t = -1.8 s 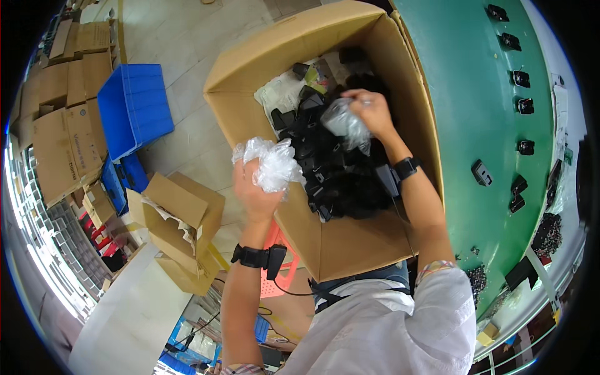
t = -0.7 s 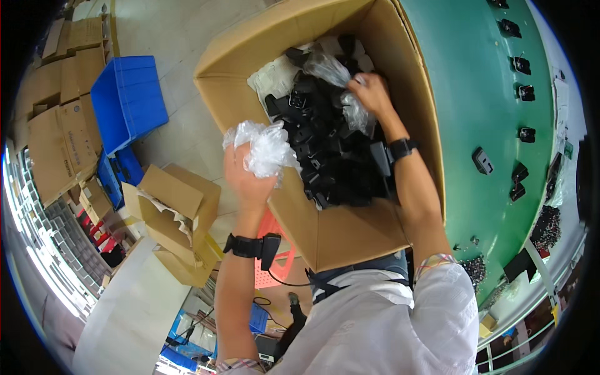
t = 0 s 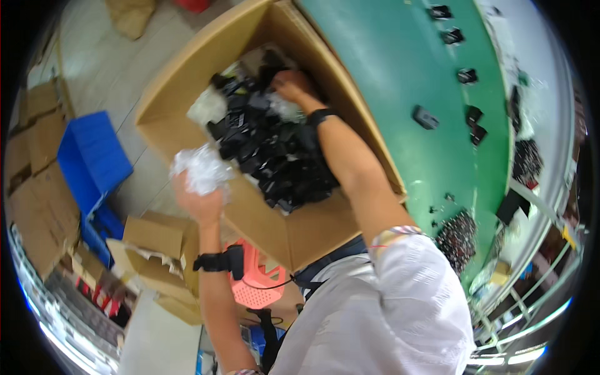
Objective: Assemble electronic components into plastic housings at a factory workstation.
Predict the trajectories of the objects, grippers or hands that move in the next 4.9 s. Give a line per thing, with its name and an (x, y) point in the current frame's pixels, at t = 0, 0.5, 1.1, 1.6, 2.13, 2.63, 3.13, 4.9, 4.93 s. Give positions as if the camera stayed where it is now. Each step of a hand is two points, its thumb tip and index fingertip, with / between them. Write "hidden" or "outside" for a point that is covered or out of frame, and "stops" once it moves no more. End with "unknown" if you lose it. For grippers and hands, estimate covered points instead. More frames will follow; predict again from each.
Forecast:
wad of crumpled white plastic bags: (202, 169) (208, 152) (205, 153) (209, 140) (233, 177) (282, 193) (242, 208) (259, 207) (257, 207)
clear plastic bags: (284, 107) (312, 150) (313, 146) (332, 166) (300, 140) (211, 182) (283, 171) (212, 189) (207, 187)
left hand: (211, 173)/(195, 161) (211, 164)/(196, 154) (210, 162)/(195, 155) (211, 155)/(195, 142) (233, 187)/(226, 163) (274, 180)/(282, 156) (234, 203)/(245, 189) (260, 213)/(269, 167) (259, 211)/(267, 163)
right hand: (272, 85)/(278, 83) (308, 121)/(308, 121) (289, 131)/(298, 116) (320, 145)/(324, 147) (332, 80)/(333, 94) (271, 184)/(274, 180) (353, 183)/(328, 174) (266, 206)/(276, 196) (263, 204)/(275, 194)

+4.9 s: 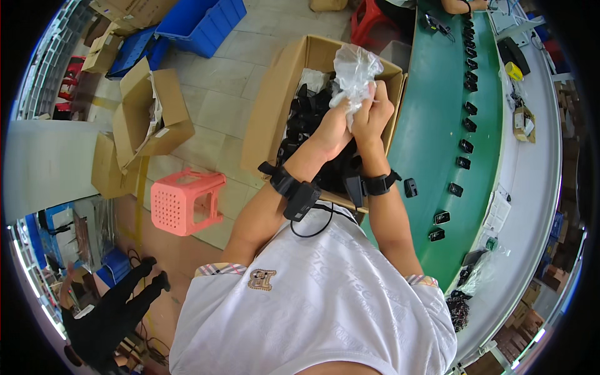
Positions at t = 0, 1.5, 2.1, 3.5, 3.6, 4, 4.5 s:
wad of crumpled white plastic bags: (352, 92) (302, 130) (263, 173) (320, 96) (326, 99) (310, 116) (312, 119)
clear plastic bags: (356, 67) (393, 105) hidden (322, 145) (328, 145) (341, 160) (358, 110)
small clear plastic bag: hidden (335, 81) (335, 94) hidden hidden hidden hidden
left hand: (354, 91)/(367, 89) (306, 122)/(306, 117) (273, 138)/(277, 136) (333, 95)/(337, 87) (337, 104)/(342, 99) (321, 128)/(330, 113) (322, 125)/(323, 108)
right hand: (366, 86)/(364, 94) (406, 113)/(402, 105) (327, 98)/(330, 102) (325, 124)/(322, 123) (331, 125)/(327, 122) (329, 136)/(331, 142) (368, 103)/(361, 96)

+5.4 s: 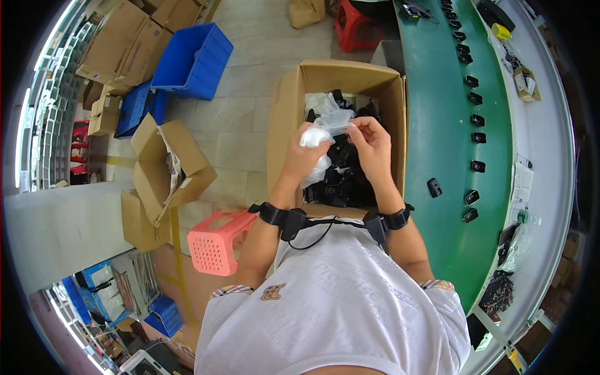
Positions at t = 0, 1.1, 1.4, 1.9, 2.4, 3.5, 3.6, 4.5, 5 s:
wad of crumpled white plastic bags: (317, 145) (326, 127) (330, 114) (326, 108) (351, 98) (346, 125) (345, 127) (337, 115) (345, 128)
clear plastic bags: (335, 117) (340, 110) (341, 99) (326, 99) (353, 94) (346, 123) (345, 125) (337, 115) (345, 128)
left hand: (330, 143)/(323, 134) (326, 122)/(335, 116) (318, 122)/(336, 99) (331, 115)/(319, 104) (347, 114)/(344, 103) (342, 135)/(342, 124) (341, 135)/(338, 126) (339, 129)/(333, 138) (346, 141)/(340, 143)
right hand: (351, 127)/(349, 126) (339, 141)/(347, 139) (353, 122)/(355, 123) (342, 134)/(346, 127) (355, 116)/(367, 124) (358, 123)/(368, 129) (358, 124)/(367, 130) (347, 124)/(352, 123) (357, 132)/(359, 132)

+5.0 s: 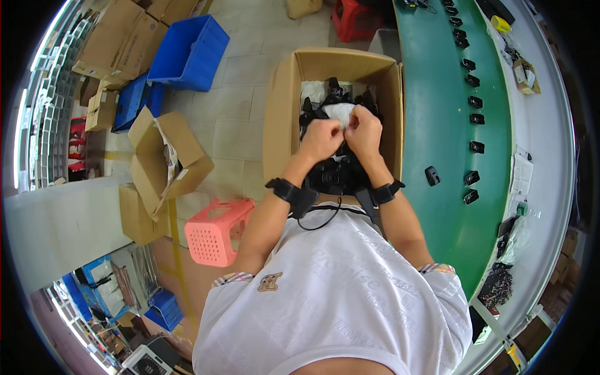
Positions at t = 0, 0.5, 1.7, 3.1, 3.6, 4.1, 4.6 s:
wad of crumpled white plastic bags: (339, 114) (341, 135) (144, 14) hidden hidden hidden hidden
clear plastic bags: (339, 114) (341, 135) (144, 14) hidden hidden hidden hidden
pink plastic stool: (218, 232) (218, 232) (218, 232) (223, 224) (236, 228) (240, 226) (267, 228)
left hand: (341, 128)/(335, 130) (323, 136)/(322, 143) (254, 177)/(256, 177) (222, 231)/(217, 222) (228, 224)/(222, 221) (237, 216)/(233, 217) (265, 226)/(263, 228)
right hand: (352, 119)/(353, 118) (340, 149)/(340, 114) (199, 34)/(205, 1) (349, 306)/(349, 308) (309, 330)/(307, 328) (327, 303)/(328, 301) (385, 279)/(386, 275)

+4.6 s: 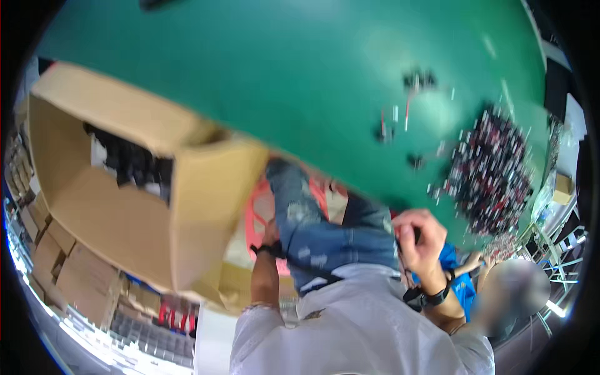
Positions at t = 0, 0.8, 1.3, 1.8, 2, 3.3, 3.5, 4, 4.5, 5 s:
pink plastic stool: (277, 220) hidden hidden (285, 316) (285, 316) hidden hidden hidden hidden hidden
black plastic housing: hidden outside outside outside outside (451, 82) (453, 87) (440, 99) (432, 100) (427, 90)
small black component with red wires: hidden (435, 103) (435, 103) (424, 70) (435, 79) (484, 143) (497, 153) (483, 150) (477, 150) (475, 148)
left hand: (275, 219)/(277, 219) (245, 169)/(244, 162) (253, 191)/(249, 182) (274, 299)/(283, 284) (190, 54)/outside (496, 111)/(502, 95) (496, 117)/(502, 99) (489, 124)/(492, 101) (478, 116)/(482, 101) (477, 106)/(477, 93)
right hand: (406, 222)/(402, 219) (403, 212)/(402, 212) (410, 185)/(405, 179) (427, 74)/(430, 62) (432, 83)/(442, 72) (481, 147)/(488, 119) (490, 158)/(497, 144) (477, 159)/(488, 154) (469, 156)/(483, 159) (469, 155)/(483, 159)

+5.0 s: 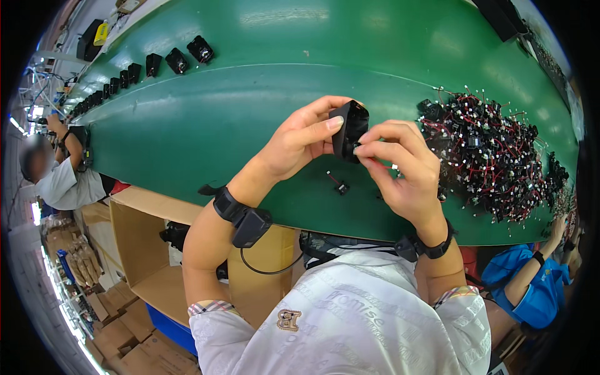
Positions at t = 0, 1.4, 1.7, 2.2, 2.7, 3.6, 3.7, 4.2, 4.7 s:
black plastic housing: (349, 131) (357, 138) (358, 133) (357, 140) (352, 138) (354, 150) (344, 142) (252, 38) (234, 39)
left hand: (338, 119)/(358, 105) (350, 130)/(363, 108) (349, 125)/(363, 100) (349, 134)/(362, 104) (340, 133)/(354, 99) (351, 118)/(330, 127) (336, 105)/(314, 115) (151, 211)/(157, 213) (263, 248)/(248, 227)
right hand: (369, 153)/(370, 147) (366, 150)/(375, 148) (372, 147)/(387, 142) (365, 154)/(380, 146) (366, 156)/(374, 139) (377, 165)/(342, 133) (364, 153)/(331, 124) (255, 54)/(259, 36) (244, 51)/(244, 32)

